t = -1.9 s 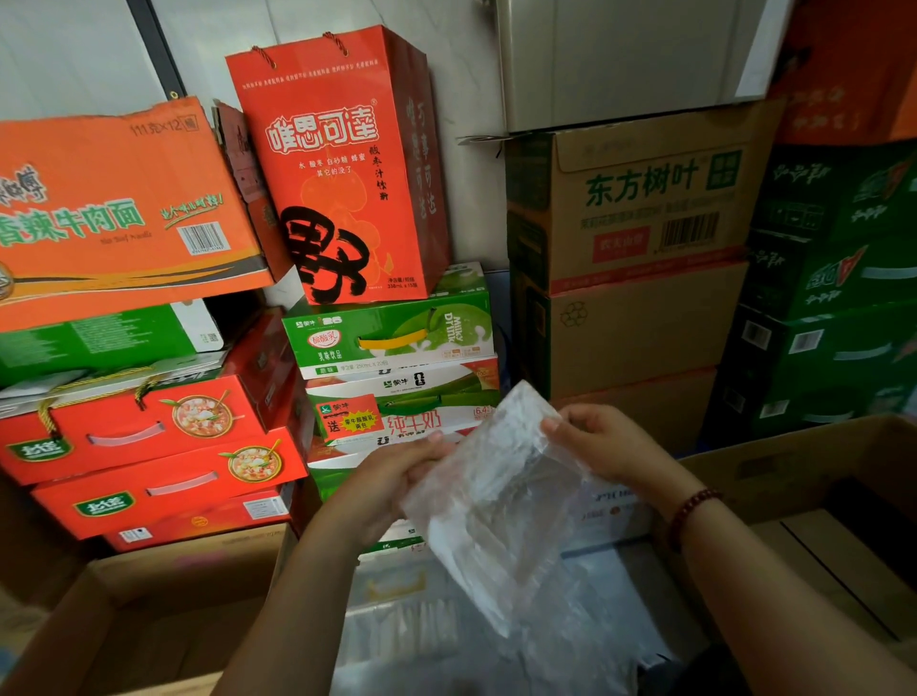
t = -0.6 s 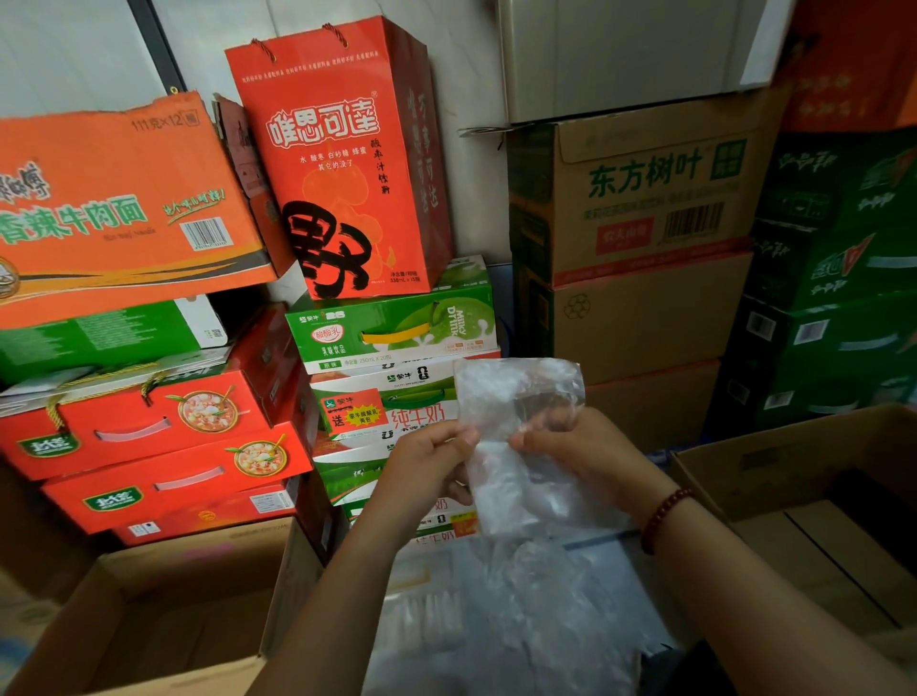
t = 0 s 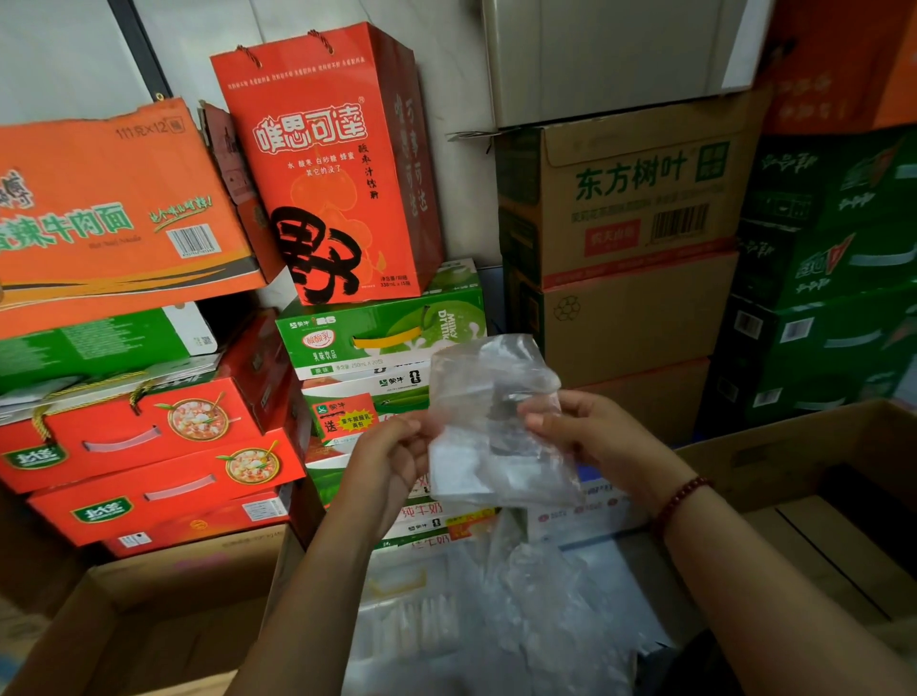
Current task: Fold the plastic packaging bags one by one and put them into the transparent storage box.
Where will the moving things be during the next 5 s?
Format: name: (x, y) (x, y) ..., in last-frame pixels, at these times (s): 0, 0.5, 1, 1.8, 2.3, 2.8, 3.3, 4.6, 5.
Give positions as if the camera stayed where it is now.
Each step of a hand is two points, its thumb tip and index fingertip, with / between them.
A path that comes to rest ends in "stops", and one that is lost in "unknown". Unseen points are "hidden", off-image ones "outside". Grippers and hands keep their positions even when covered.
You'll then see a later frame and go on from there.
translucent plastic bag: (494, 422) (483, 449) (479, 439) (482, 416) (483, 440) (500, 450) (490, 441) (481, 444) (488, 454)
left hand: (421, 422)/(441, 421) (426, 426)/(438, 412) (435, 423)/(451, 402) (451, 432)/(438, 374) (450, 450)/(456, 387) (476, 443)/(480, 462) (457, 429)/(467, 448) (469, 425)/(469, 411) (477, 427)/(482, 417)
right hand: (525, 422)/(516, 412) (546, 393)/(520, 399) (506, 444)/(491, 391) (521, 415)/(518, 364) (512, 419)/(512, 378) (501, 433)/(503, 436) (506, 420)/(506, 437) (494, 415)/(503, 414) (499, 413)/(498, 425)

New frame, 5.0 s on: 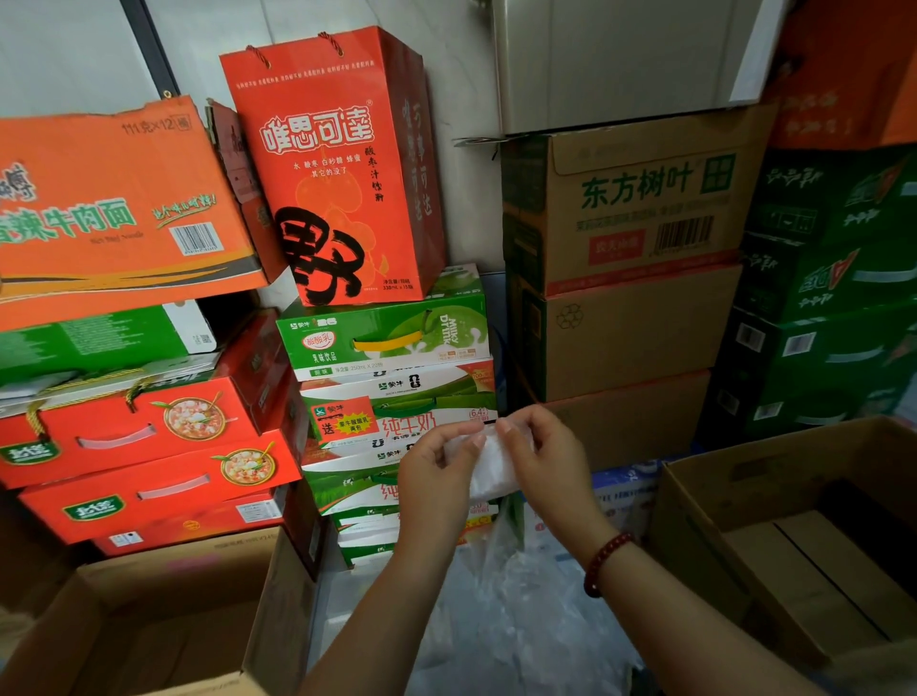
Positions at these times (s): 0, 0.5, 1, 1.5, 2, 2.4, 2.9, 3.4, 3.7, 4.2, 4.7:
translucent plastic bag: (489, 462) (491, 452) (490, 445) (488, 440) (492, 447) (490, 458) (483, 437) (479, 423) (463, 428) (407, 435) (378, 503)
left hand: (477, 435)/(483, 424) (460, 413)/(459, 399) (497, 418)/(499, 421) (457, 409)/(477, 432) (465, 406)/(482, 417) (475, 451)/(480, 445) (478, 429)/(481, 441) (464, 430)/(473, 445) (446, 424)/(449, 457) (386, 442)/(391, 431) (366, 506)/(364, 492)
right hand: (501, 421)/(499, 434) (518, 407)/(516, 419) (517, 407)/(513, 418) (514, 402)/(511, 410) (518, 398)/(503, 402) (508, 407)/(503, 408) (503, 427)/(497, 443) (499, 420)/(500, 442) (490, 420)/(502, 441) (432, 433)/(442, 432) (394, 491)/(390, 490)

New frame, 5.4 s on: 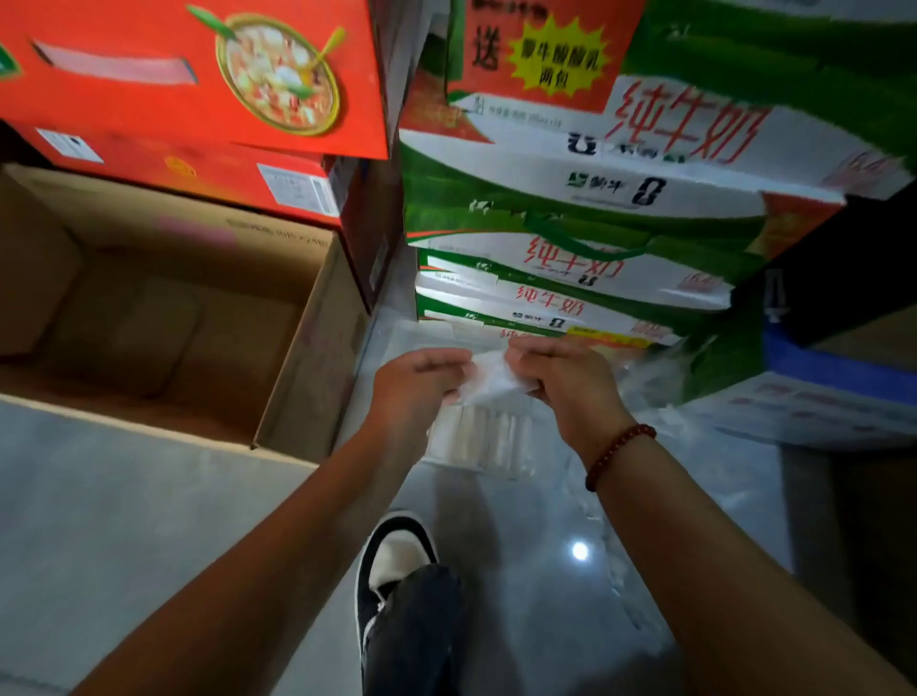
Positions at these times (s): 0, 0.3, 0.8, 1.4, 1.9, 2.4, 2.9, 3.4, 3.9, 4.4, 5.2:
translucent plastic bag: (491, 376) (470, 406) (462, 422) (467, 429) (458, 422) (451, 427) (449, 424) (449, 424) (449, 424) hidden hidden
translucent plastic bag with handles: hidden hidden hidden hidden hidden hidden hidden (636, 472) (650, 484) (673, 532) hidden
left hand: (467, 372)/(470, 358) (443, 417)/(443, 405) (437, 430)/(438, 425) (450, 430)/(443, 428) (440, 419)/(424, 419) (439, 406)/(418, 405) (531, 426)/(516, 413) (618, 482)/(586, 449) (623, 466)/(618, 475) (701, 414)/(691, 438) unknown
right hand: (508, 356)/(507, 342) (475, 377)/(467, 366) (453, 393)/(450, 387) (448, 395)/(458, 386) (450, 399)/(454, 392) (448, 393)/(460, 395) (554, 432)/(560, 426) (637, 508)/(660, 489) (652, 499)/(672, 480) (721, 481)/(737, 455) unknown

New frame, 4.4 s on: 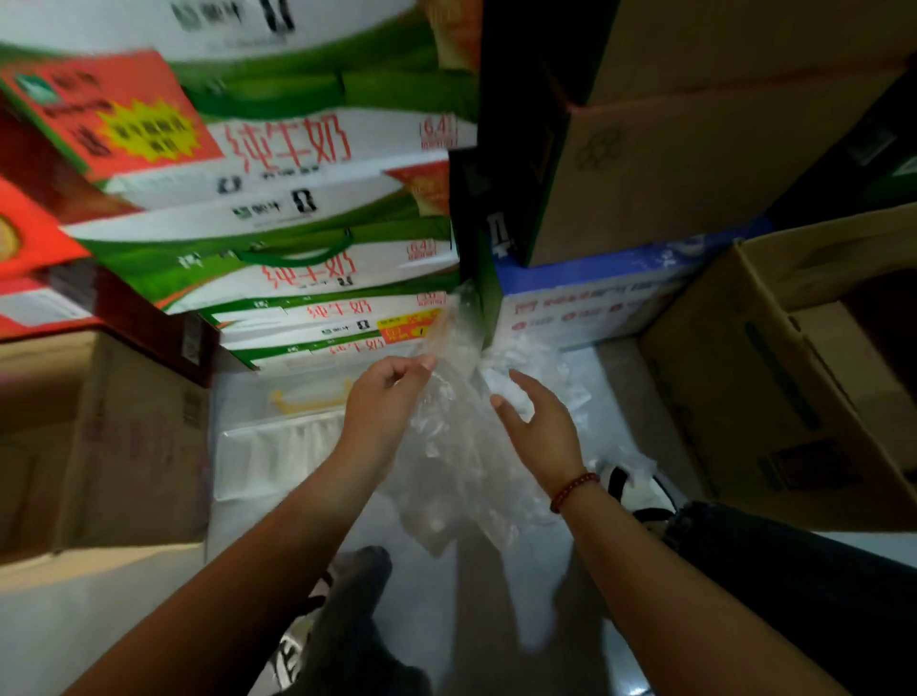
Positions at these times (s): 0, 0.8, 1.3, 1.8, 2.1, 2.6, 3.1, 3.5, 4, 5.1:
translucent plastic bag with handles: (451, 452) (523, 303) (613, 496) (598, 358) (553, 388) (370, 226) (627, 467) (612, 424) (520, 348) (674, 528)

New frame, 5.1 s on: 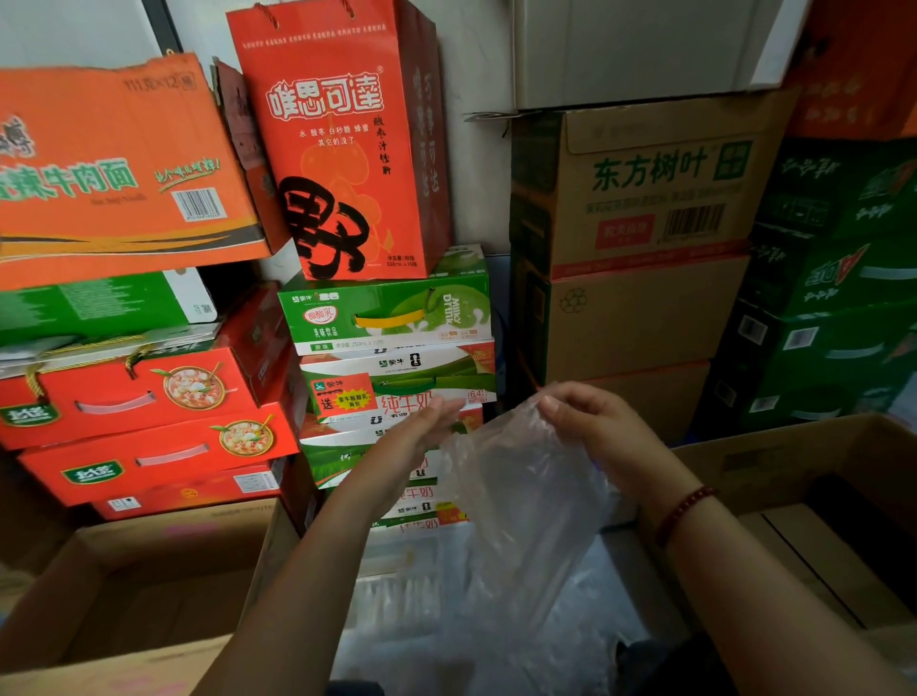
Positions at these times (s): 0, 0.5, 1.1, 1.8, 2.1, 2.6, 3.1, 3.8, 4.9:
translucent plastic bag with handles: (523, 509) (527, 493) (531, 467) (535, 470) (533, 461) (529, 463) (504, 454) (507, 448) (501, 497)
left hand: (445, 396)/(473, 399) (438, 420)/(455, 409) (439, 429)/(445, 398) (424, 403)/(427, 405) (408, 410)/(413, 393) (404, 399)/(410, 394) (367, 393)/(376, 390) (368, 399)/(381, 407) (486, 422)/(492, 424)
right hand: (540, 402)/(528, 409) (582, 382)/(568, 394) (581, 385)/(567, 398) (592, 390)/(578, 407) (600, 388)/(586, 404) (594, 387)/(580, 402) (596, 383)/(579, 404) (598, 383)/(581, 402) (519, 400)/(519, 408)

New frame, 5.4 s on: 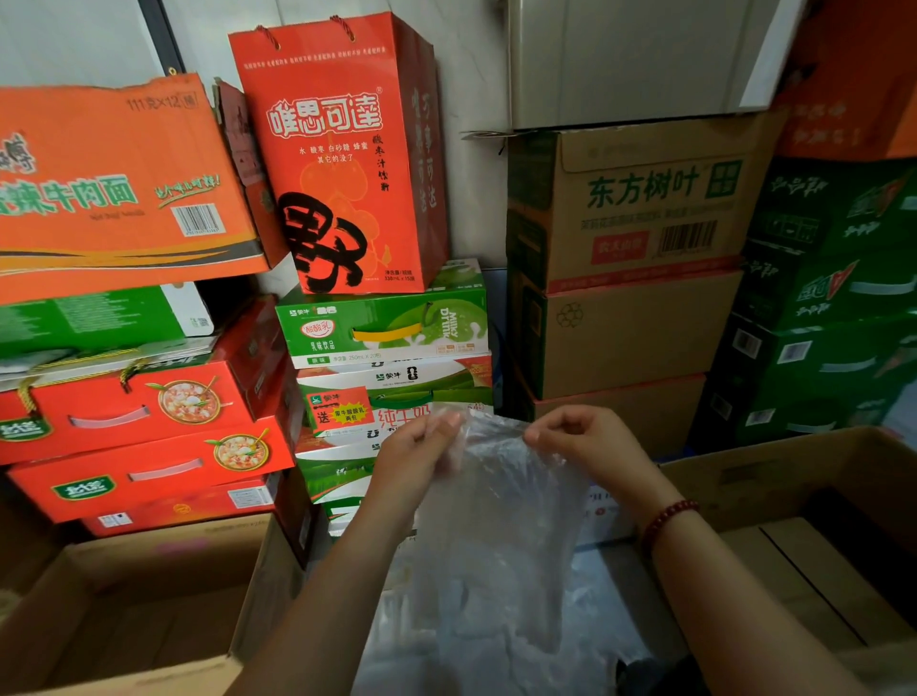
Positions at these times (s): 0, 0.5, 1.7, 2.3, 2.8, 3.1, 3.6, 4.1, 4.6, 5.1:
translucent plastic bag with handles: (494, 517) (493, 487) (436, 493) (430, 477) (423, 472) (423, 470) (454, 478) (494, 472) (505, 445) (502, 472)
left hand: (457, 413)/(465, 427) (415, 402)/(439, 412) (375, 403)/(385, 408) (344, 401)/(353, 406) (328, 394)/(348, 422) (326, 390)/(342, 398) (399, 384)/(419, 390) (424, 478)/(438, 471) (452, 454)/(464, 447) (446, 427)/(444, 402)
right hand: (524, 433)/(526, 436) (551, 404)/(542, 409) (548, 420)/(517, 438) (565, 433)/(549, 419) (567, 432)/(567, 435) (569, 432)/(568, 436) (523, 442)/(514, 424) (544, 429)/(543, 443) (564, 415)/(555, 427) (553, 422)/(542, 403)

